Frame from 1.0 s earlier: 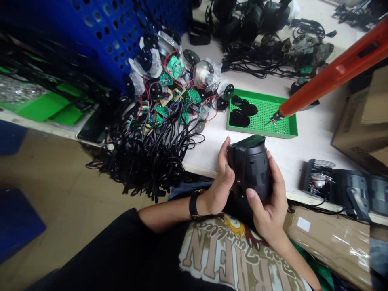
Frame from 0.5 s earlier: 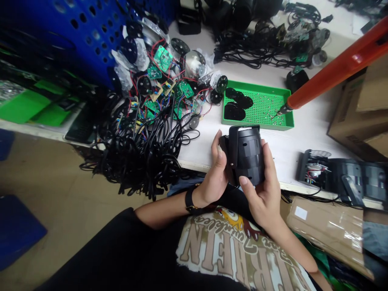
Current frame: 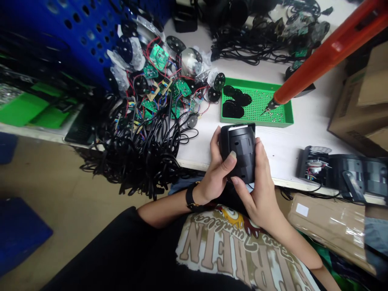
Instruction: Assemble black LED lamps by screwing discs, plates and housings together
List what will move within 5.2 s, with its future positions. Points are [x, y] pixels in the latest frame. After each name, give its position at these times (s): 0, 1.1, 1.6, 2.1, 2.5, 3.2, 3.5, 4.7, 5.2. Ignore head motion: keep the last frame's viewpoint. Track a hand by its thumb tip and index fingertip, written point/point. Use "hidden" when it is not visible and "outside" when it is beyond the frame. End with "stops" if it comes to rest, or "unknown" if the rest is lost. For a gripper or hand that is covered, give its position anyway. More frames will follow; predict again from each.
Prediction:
black lamp housing with bracket: [238, 153] [228, 145] [226, 149] [247, 175] [259, 191] [247, 171] [246, 170] [214, 149] [214, 151]
orange electric screwdriver: [330, 51] [330, 51] [330, 51] [330, 51] [330, 51] [330, 51] [330, 51] [342, 83] [347, 133]
left hand: [234, 153]/[222, 125] [231, 145]/[233, 141] [229, 154]/[225, 137] [242, 198]/[235, 152] [249, 215]/[247, 161] [251, 191]/[237, 139] [247, 181]/[234, 137] [212, 143]/[209, 132] [210, 148]/[209, 134]
right hand: [234, 179]/[259, 143] [245, 173]/[242, 174] [246, 173]/[247, 180] [255, 203]/[249, 146] [278, 230]/[256, 162] [247, 170]/[249, 148] [249, 167]/[248, 149] [353, 84]/[327, 66] [284, 142]/[300, 101]

